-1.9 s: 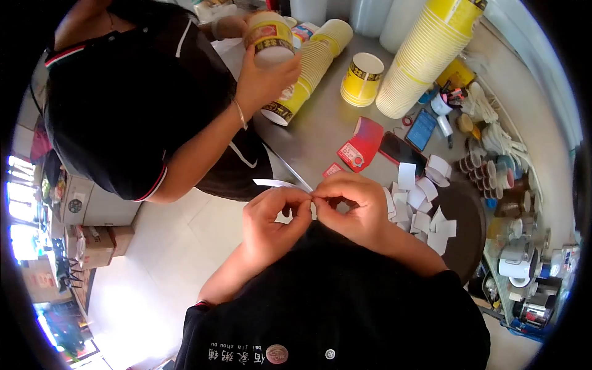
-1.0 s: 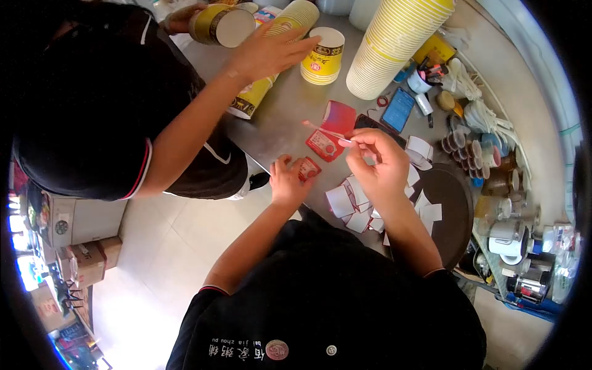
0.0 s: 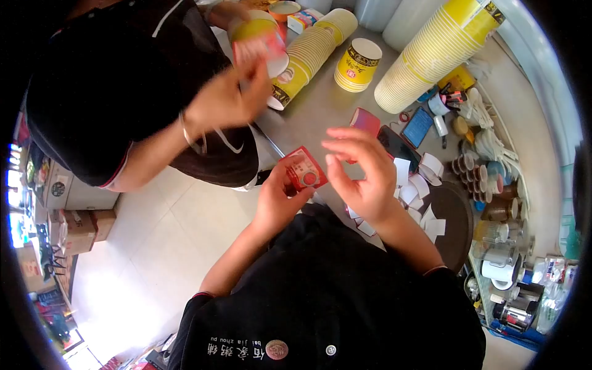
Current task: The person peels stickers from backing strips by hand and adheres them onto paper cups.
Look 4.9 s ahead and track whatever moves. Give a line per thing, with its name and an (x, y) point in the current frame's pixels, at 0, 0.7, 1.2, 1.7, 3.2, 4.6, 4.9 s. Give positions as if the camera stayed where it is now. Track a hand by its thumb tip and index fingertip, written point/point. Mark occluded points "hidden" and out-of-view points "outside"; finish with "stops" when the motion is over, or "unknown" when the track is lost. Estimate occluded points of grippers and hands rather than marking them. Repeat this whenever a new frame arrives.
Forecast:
red sticker: (303, 171) (321, 161) (303, 191) (313, 192) (341, 101) hidden hidden
left hand: (312, 191)/(300, 158) (303, 194)/(306, 190) (300, 195)/(303, 191) (304, 196)/(304, 193) (311, 176)/(302, 158) (291, 201)/(296, 198) (289, 208)/(294, 203)
right hand: (327, 161)/(332, 147) (325, 164)/(338, 129) (312, 175)/(320, 150) (323, 187)/(324, 184) (360, 123)/(366, 117) (316, 172)/(314, 170) (316, 173)/(315, 171)

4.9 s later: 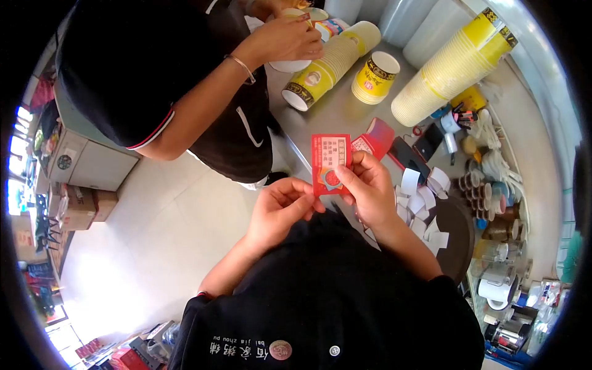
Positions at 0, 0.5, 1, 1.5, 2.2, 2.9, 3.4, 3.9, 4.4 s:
red sticker: (331, 164) (313, 179) (341, 202) (411, 137) (392, 126) (340, 119) hidden hidden hidden
red sticker: hidden hidden hidden (363, 150) (356, 160) (325, 175) (345, 162) (348, 160) (332, 168)
left hand: (311, 196)/(316, 192) (314, 205)/(314, 205) (333, 210)/(331, 210) (362, 175)/(354, 169) (350, 159)/(346, 146) (315, 168)/(315, 154) (325, 177)/(328, 170) (322, 189)/(326, 186) (320, 188)/(322, 188)
right hand: (341, 166)/(339, 164) (332, 195)/(340, 174) (353, 200)/(353, 196) (428, 150)/(429, 146) (408, 140)/(409, 136) (366, 146)/(365, 136) (352, 159)/(351, 160) (356, 155)/(356, 158) (342, 178)/(349, 165)

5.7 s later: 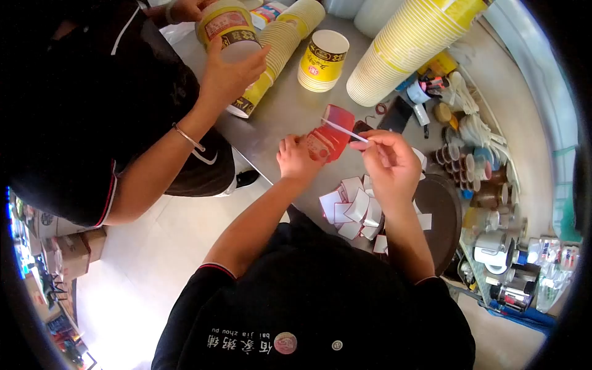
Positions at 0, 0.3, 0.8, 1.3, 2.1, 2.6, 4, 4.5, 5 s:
red sticker: (345, 130) (333, 138) (274, 152) (262, 158) hidden hidden hidden hidden hidden
red sticker: (315, 148) (299, 154) (258, 208) (252, 215) (254, 208) (256, 215) (345, 155) (337, 143) (317, 148)
red sticker: hidden hidden hidden hidden hidden hidden hidden (319, 144) (287, 171)
left hand: (322, 162)/(306, 137) (306, 165)/(293, 142) (257, 219)/(255, 206) (250, 225)/(249, 215) (250, 224)/(242, 205) (230, 242)/(237, 240) (279, 216)/(280, 217) (323, 154)/(303, 133) (288, 180)/(272, 159)
right hand: (365, 146)/(369, 140) (347, 148)/(352, 143) (300, 171)/(305, 161) (288, 178)/(292, 171) (271, 193)/(285, 161) (258, 214)/(262, 188) (370, 159)/(374, 152) (363, 160)/(365, 155) (342, 162)/(344, 155)

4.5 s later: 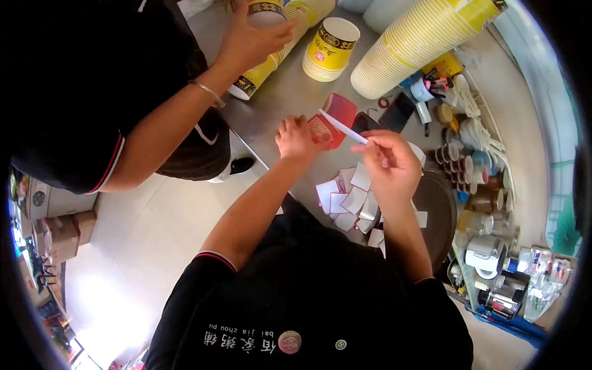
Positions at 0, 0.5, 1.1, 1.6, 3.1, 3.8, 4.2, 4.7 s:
red sticker: (342, 127) (321, 130) (269, 145) hidden hidden hidden hidden hidden
red sticker: (319, 131) (286, 156) (269, 196) (260, 203) (218, 211) (335, 112) (279, 102) (294, 97)
left hand: (323, 142)/(304, 119) (285, 165)/(271, 142) (266, 209)/(258, 194) (257, 224)/(260, 221) (245, 238)/(244, 231) (222, 217)/(221, 214) (333, 184)/(333, 183) (325, 178)/(322, 166)
right hand: (367, 146)/(371, 140) (345, 146)/(349, 139) (299, 166)/(299, 159) (272, 205)/(284, 152) (251, 230)/(243, 222) (323, 109)/(326, 101) (309, 126)/(314, 115) (310, 111)/(318, 102)

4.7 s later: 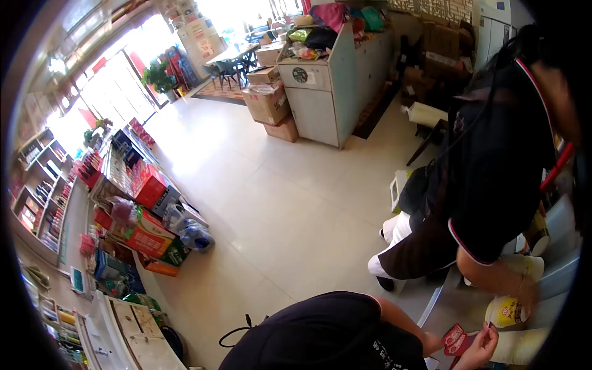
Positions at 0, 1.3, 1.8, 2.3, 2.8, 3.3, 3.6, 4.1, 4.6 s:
red sticker: hidden (448, 328) (466, 321) (470, 314) (453, 302) (451, 305) (444, 314) (491, 345) (486, 315)
left hand: (426, 356)/(432, 350) (437, 337)/(453, 331) (442, 326)/(456, 307) (447, 324)/(449, 323) (448, 321)/(451, 320) (446, 325)/(446, 325) (437, 329)/(438, 329) (419, 350)/(420, 348) (481, 327)/(478, 334)
right hand: (485, 328)/(489, 328) (458, 342)/(464, 339) (468, 332)/(474, 324) (474, 327)/(478, 318) (454, 325)/(466, 318) (450, 331)/(457, 325) (446, 337)/(449, 334) (488, 364)/(491, 361) (479, 344)/(483, 342)

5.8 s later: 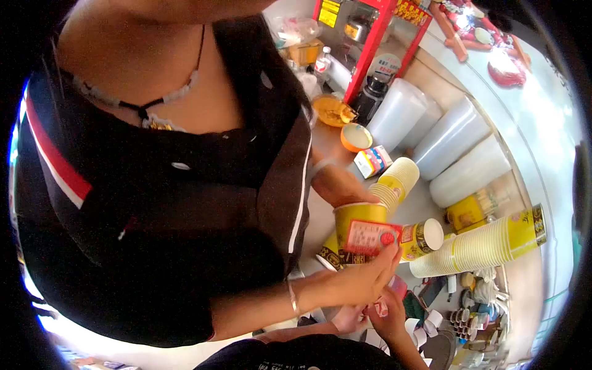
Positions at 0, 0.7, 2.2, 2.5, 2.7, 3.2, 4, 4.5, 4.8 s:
red sticker: (377, 308) (377, 311) outside outside (359, 368) (435, 327) (408, 326) (394, 336) (385, 346)
red sticker: hidden hidden hidden hidden hidden (419, 343) (398, 331) outside outside
left hand: (366, 316)/(377, 297) (358, 320)/(362, 307) outside outside outside (356, 337)/(355, 330) (371, 308)/(368, 291) (350, 337)/(347, 315) (345, 347)/(339, 324)
right hand: (368, 309)/(379, 290) (381, 313)/(390, 294) outside outside outside (444, 335)/(444, 330) (416, 338)/(421, 337) (401, 348)/(406, 347) (394, 355)/(398, 355)

